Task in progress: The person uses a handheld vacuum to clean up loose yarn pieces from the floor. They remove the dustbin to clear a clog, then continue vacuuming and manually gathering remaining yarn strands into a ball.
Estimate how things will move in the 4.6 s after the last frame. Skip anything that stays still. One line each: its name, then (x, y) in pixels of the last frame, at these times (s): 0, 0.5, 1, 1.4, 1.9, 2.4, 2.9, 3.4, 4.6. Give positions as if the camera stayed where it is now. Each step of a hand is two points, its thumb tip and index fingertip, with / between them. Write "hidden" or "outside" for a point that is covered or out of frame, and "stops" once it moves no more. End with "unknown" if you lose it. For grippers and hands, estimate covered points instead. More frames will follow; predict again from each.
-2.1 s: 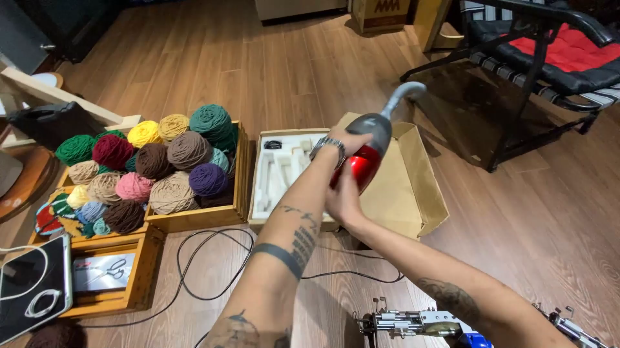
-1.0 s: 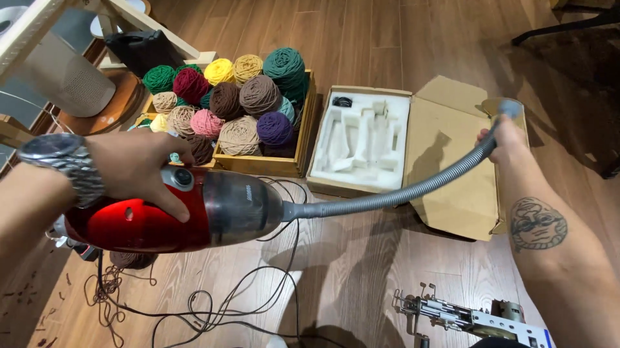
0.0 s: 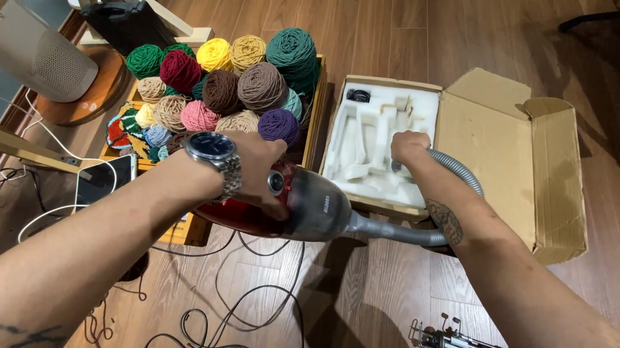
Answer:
red handheld vacuum body: (252, 201) (248, 215) (239, 208) (244, 201) (234, 232) (237, 223) (252, 217) (248, 224) (258, 216)
translucent gray dustbin: (318, 207) (319, 221) (317, 210) (313, 210) (311, 240) (301, 225) (313, 218) (308, 224) (318, 208)
gray flexible vacuum hose: (463, 222) (447, 242) (474, 230) (465, 237) (454, 244) (435, 234) (424, 233) (418, 212) (438, 199)
left hand: (284, 218)/(271, 165) (285, 224)/(278, 178) (276, 204)/(261, 166) (287, 207)/(270, 161) (280, 198)/(266, 176) (275, 197)/(258, 178) (290, 191)/(264, 180) (296, 194)/(264, 181) (302, 184)/(267, 172)
right hand: (402, 151)/(402, 153) (399, 155)/(403, 155) (413, 134)/(430, 131) (409, 143)/(426, 134) (407, 155)/(414, 150) (392, 155)/(407, 147) (355, 149)/(364, 143) (394, 112)/(401, 108) (407, 126)/(420, 123)

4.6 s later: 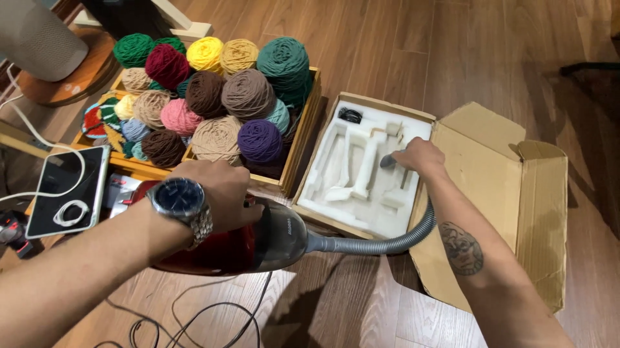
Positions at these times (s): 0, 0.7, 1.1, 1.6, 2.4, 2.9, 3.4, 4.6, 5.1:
red handheld vacuum body: (213, 240) outside hidden hidden outside outside outside outside outside
translucent gray dustbin: (281, 238) hidden hidden hidden outside outside outside outside outside
gray flexible vacuum hose: (417, 235) (416, 281) outside outside outside outside outside outside (144, 321)
left hand: (266, 210)/(232, 192) outside unknown
right hand: (393, 155)/(408, 153) (349, 158)/(362, 169) (218, 258)/(237, 277) (176, 326)/(204, 314) outside (190, 304)/(217, 294) (112, 339)/(147, 319) outside/(89, 333) (78, 338)/(93, 324)

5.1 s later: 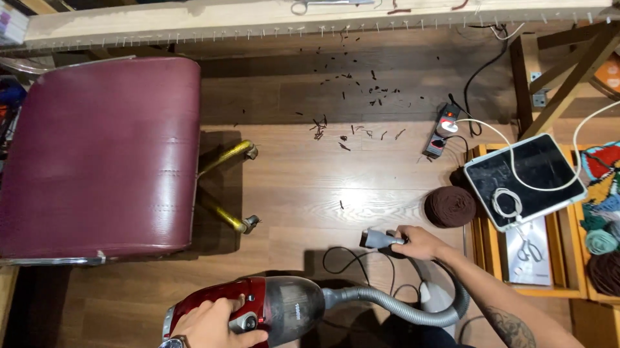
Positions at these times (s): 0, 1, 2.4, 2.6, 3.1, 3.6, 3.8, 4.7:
red handheld vacuum body: (223, 314) (278, 314) (278, 286) stops
translucent gray dustbin: (294, 307) (318, 329) (311, 316) stops
gray flexible vacuum hose: (436, 319) (428, 274) (428, 273) (414, 276) (398, 282) (390, 283) (369, 288) (364, 287)
loose brown yarn strand: hidden hidden (390, 165) (396, 153) (379, 197) (378, 140) (401, 139) (364, 157)
left hand: (269, 332)/(236, 309) (284, 271)/(272, 265) (395, 227)/(381, 221) (385, 226)/(370, 216) (378, 231)/(365, 217) (376, 237)/(365, 223) (360, 244)/(358, 241) (351, 231)/(348, 229)
right hand: (393, 247)/(399, 244) (368, 181)/(369, 185) (402, 133)/(404, 135) (415, 119)/(418, 120) (381, 194)/(377, 199) (382, 111)/(380, 110) (441, 64)/(435, 71) (377, 119)/(371, 118)

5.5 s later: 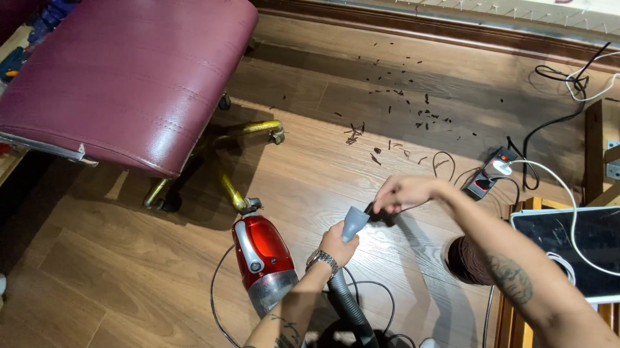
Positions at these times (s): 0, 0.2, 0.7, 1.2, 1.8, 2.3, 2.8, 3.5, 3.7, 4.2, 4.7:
red handheld vacuum body: (261, 249) (261, 249) (261, 249) (249, 257) (176, 286) (152, 303) (153, 304) (155, 313) (145, 319) (142, 311) (129, 307)
translucent gray dustbin: (274, 293) (274, 293) (274, 293) (291, 288) (226, 275) (200, 276) (202, 278) (206, 289) (202, 299) (204, 285) (190, 280)
gray flexible vacuum hose: (354, 314) (357, 311) (405, 291) (434, 269) (403, 202) (390, 178) (389, 184) (366, 215) (364, 207) (357, 216) (359, 215)
loose brown yarn strand: (373, 208) (378, 180) (367, 164) (437, 138) (513, 117) (513, 117) (510, 124) (454, 133) (454, 114) (429, 175) (418, 177)
left hand: (356, 238)/(354, 236) (361, 237)/(360, 236) (377, 212)/(361, 199) (268, 280)/(262, 245) (204, 275)/(189, 274) (176, 286)/(157, 275) (176, 287)/(152, 277) (191, 290)/(163, 278) (240, 258)/(213, 251) (234, 296)/(228, 250) (229, 299)/(217, 251)
right hand: (380, 205)/(375, 213) (387, 169)/(384, 177) (373, 136)/(366, 140) (444, 108)/(441, 109) (529, 92)/(517, 90) (530, 90)/(529, 90) (537, 100)/(534, 92) (462, 117)/(453, 122) (469, 100)/(459, 105) (430, 164)/(437, 167) (261, 249)/(260, 237)

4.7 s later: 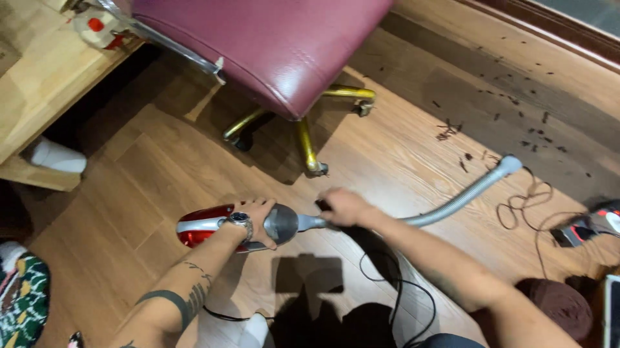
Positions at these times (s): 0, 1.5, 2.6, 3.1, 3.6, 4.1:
red handheld vacuum body: (211, 227) (213, 227) (226, 225) (229, 226) (234, 225) (244, 225)
translucent gray dustbin: (276, 224) (275, 224) (291, 219) (293, 217) stops
gray flexible vacuum hose: (431, 217) (468, 233) (484, 225) stops
loose brown yarn strand: (521, 201) (310, 225) (314, 210) (318, 212) (318, 204) (325, 207)
left hand: (277, 250)/(275, 202) (289, 248)/(295, 204) (301, 239)/(304, 203) (306, 236)/(306, 197) (313, 233)/(310, 192) (273, 215)/(249, 213)
right hand: (320, 215)/(320, 203) (324, 228)/(326, 211) (317, 211)/(320, 216) (320, 216)/(326, 221) (322, 208)/(317, 205) (325, 202)/(326, 212)

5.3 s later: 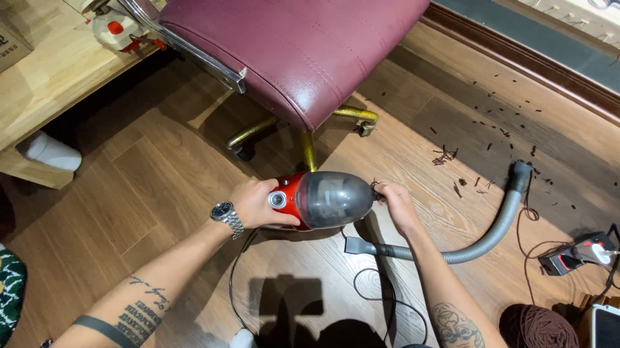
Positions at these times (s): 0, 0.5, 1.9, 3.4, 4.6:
red handheld vacuum body: (271, 203) (285, 199) (299, 220) (280, 222) (277, 222)
translucent gray dustbin: (337, 199) (346, 197) (352, 221) (377, 179) (374, 184)
loose brown yarn strand: (376, 191) (389, 200) (365, 221) stops
left hand: (300, 225)/(278, 200) (313, 222)/(290, 192) (323, 240)/(312, 193) (297, 235)/(286, 200) (388, 163)/(369, 188)
right hand: (373, 186)/(374, 197) (401, 188)/(401, 194) (360, 259)/(357, 194) (383, 212)/(396, 166) (371, 218)/(384, 163)

